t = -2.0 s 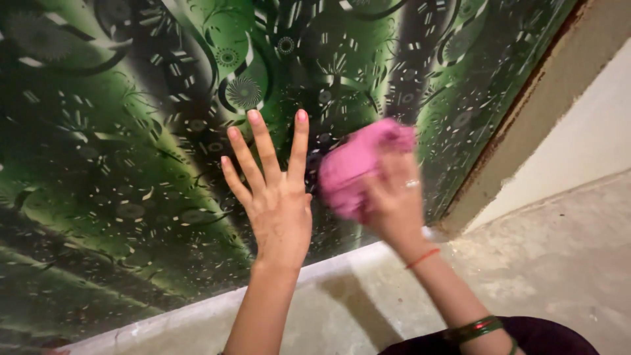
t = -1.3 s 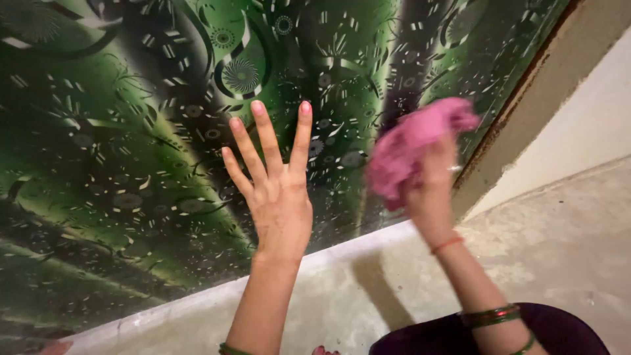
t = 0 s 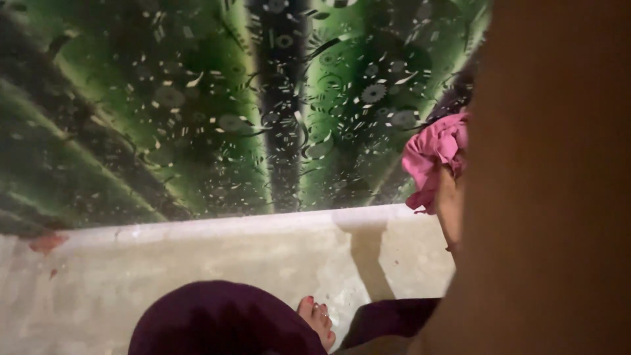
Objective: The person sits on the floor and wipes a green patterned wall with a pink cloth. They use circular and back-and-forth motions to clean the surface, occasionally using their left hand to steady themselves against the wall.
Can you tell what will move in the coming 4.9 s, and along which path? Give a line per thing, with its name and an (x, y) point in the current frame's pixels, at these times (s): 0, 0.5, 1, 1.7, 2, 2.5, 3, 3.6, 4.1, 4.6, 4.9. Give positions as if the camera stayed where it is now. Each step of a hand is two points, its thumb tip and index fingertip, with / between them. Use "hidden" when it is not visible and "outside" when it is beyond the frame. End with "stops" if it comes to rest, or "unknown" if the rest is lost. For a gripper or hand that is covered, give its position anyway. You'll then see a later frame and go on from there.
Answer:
pink cloth: (437, 156) (432, 156) (442, 156) (445, 176) (458, 148) (405, 114) (466, 118) (483, 127) (542, 149) (547, 134) (400, 122)
left hand: (316, 288)/(321, 295) (330, 279)/(334, 282) (460, 196)/(457, 185) (572, 236)/(465, 146) (520, 155)/(419, 35) (355, 139)/(331, 19) (348, 137)/(325, 17) (342, 141)/(335, 27) (336, 142)/(340, 33) (344, 147)/(339, 36) (332, 143)/(340, 38)
right hand: (431, 179)/(466, 150) (435, 175)/(470, 144) (433, 173)/(470, 144) (439, 167)/(477, 140) (450, 159)/(491, 131) (419, 144)/(425, 123) (446, 156)/(473, 115) (461, 154)/(490, 119) (515, 149)/(568, 121) (518, 148)/(571, 117) (407, 162)/(429, 123)

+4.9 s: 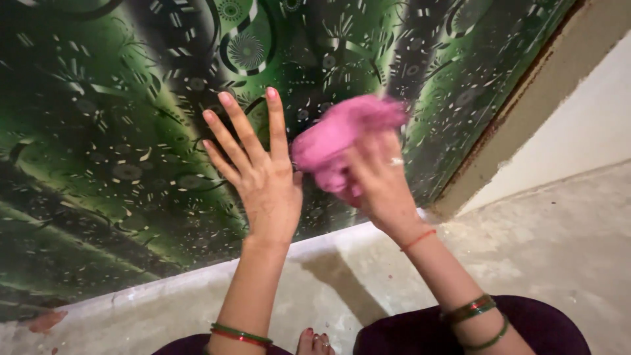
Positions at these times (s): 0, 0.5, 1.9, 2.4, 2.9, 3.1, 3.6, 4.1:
pink cloth: (345, 140) (420, 126) (369, 140) (193, 108) (81, 86) (179, 122) (83, 112) (224, 95)
left hand: (292, 168)/(271, 93) (302, 170)/(274, 94) (349, 179)/(392, 126) (245, 137)/(213, 107) (161, 106)/(109, 83) (261, 149)/(213, 119) (158, 135)/(101, 111) (259, 128)/(245, 114)
right hand: (359, 171)/(366, 137) (399, 158)/(423, 118) (371, 183)/(391, 143) (395, 156)/(442, 105) (394, 161)/(433, 109) (393, 162)/(435, 110) (397, 160)/(440, 111) (399, 161)/(442, 111)

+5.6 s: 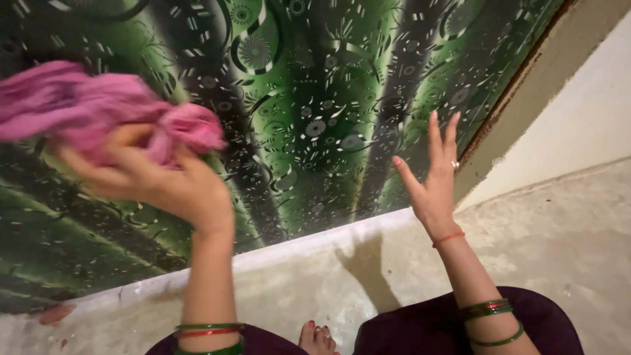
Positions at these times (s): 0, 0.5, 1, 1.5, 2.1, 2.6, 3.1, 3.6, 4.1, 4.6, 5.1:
pink cloth: (104, 112) (131, 81) (327, 118) (308, 112) (310, 124) (275, 85) (383, 54) (392, 198) (324, 68) (267, 53) (360, 173)
left hand: (176, 124)/(171, 128) (206, 119)/(168, 108) (324, 156)/(323, 145) (314, 150)/(310, 135) (322, 150)/(319, 145) (307, 125)/(291, 117) (391, 94)/(395, 89) (392, 218)/(396, 209) (331, 124)/(336, 112) (277, 127)/(285, 114) (355, 190)/(375, 174)
right hand: (393, 159)/(434, 112) (392, 164)/(429, 118) (402, 159)/(436, 116) (414, 155)/(453, 114) (399, 162)/(431, 121) (421, 154)/(453, 119) (472, 147)/(494, 127) (488, 160)/(484, 148) (441, 163)/(452, 143) (419, 170)/(436, 145) (419, 171)/(445, 143)

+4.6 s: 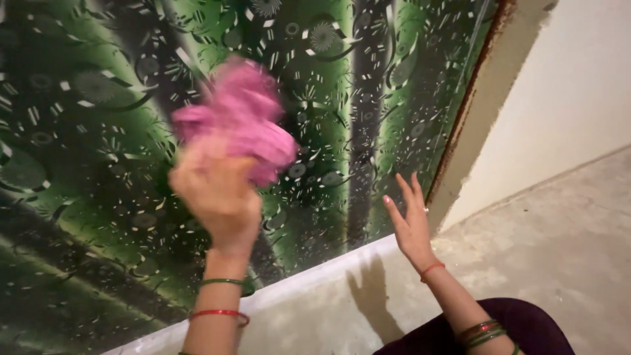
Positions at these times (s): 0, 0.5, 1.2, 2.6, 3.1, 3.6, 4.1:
pink cloth: (237, 123) (335, 209) (312, 178) (233, 160) (311, 196) (327, 215) (332, 183)
left hand: (252, 179)/(256, 168) (333, 225)/(348, 208) (306, 207)/(318, 194) (250, 192)/(252, 182) (311, 219)/(319, 207) (323, 234)/(337, 219) (328, 209)/(340, 190)
right hand: (387, 200)/(400, 176) (388, 201)/(408, 174) (387, 200)/(396, 175) (387, 199)/(394, 175) (394, 200)/(401, 175) (399, 198)/(404, 175) (401, 196)/(404, 176)

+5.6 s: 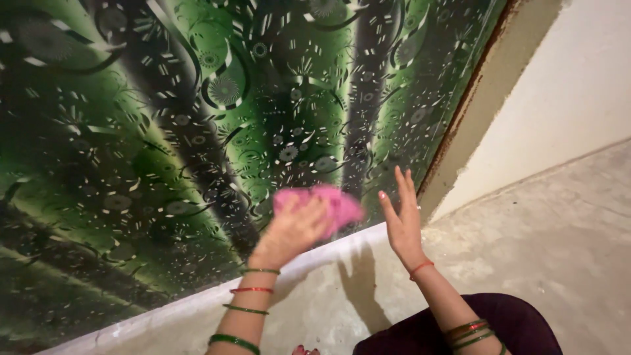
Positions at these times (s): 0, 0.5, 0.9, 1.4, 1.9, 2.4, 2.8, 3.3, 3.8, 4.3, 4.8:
pink cloth: (317, 208) (323, 227) (301, 156) (334, 205) (372, 198) (379, 201) (391, 190) (348, 224) (216, 146) (256, 170) (223, 164)
left hand: (311, 224)/(323, 209) (323, 239)/(335, 226) (298, 190)/(316, 176) (330, 206)/(336, 190) (300, 187)/(302, 138) (294, 187)/(302, 138) (333, 213)/(333, 191) (354, 217)/(350, 192) (261, 155)/(261, 137) (308, 182)/(302, 170) (263, 176)/(255, 154)
right hand: (381, 193)/(399, 166) (399, 188)/(403, 167) (392, 188)/(408, 165) (349, 220)/(351, 186) (358, 219)/(370, 193) (366, 208)/(381, 187) (395, 200)/(390, 179) (355, 232)/(347, 206) (396, 201)/(393, 199) (391, 208)/(391, 202) (389, 209)/(390, 199)

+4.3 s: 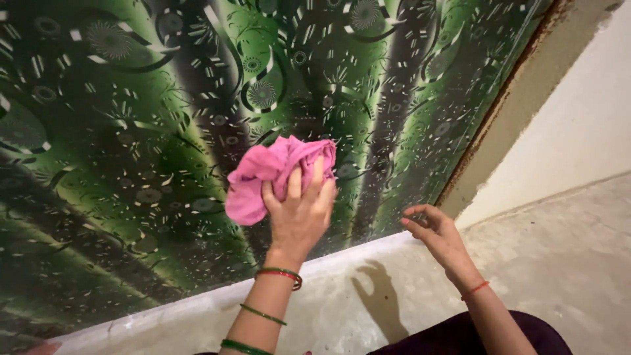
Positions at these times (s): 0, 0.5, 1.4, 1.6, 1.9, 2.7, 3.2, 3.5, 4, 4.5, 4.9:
pink cloth: (280, 176) (251, 168) (341, 204) (256, 137) (336, 203) (324, 177) (327, 233) (226, 148) (322, 179) (351, 203) (322, 133)
left hand: (328, 191)/(324, 179) (287, 182)/(282, 160) (344, 222)/(354, 209) (296, 171)/(293, 152) (331, 225)/(350, 213) (326, 205)/(335, 192) (326, 236)/(337, 220) (257, 183)/(243, 160) (321, 201)/(337, 183) (348, 225)/(371, 208) (335, 174)/(351, 153)
right hand: (405, 222)/(405, 216) (403, 223)/(404, 213) (409, 223)/(411, 212) (409, 220)/(411, 210) (408, 218)/(414, 203) (411, 217)/(414, 206) (404, 219)/(404, 210) (409, 214)/(407, 208) (418, 214)/(414, 210) (415, 219)/(413, 214) (404, 218)/(403, 211)

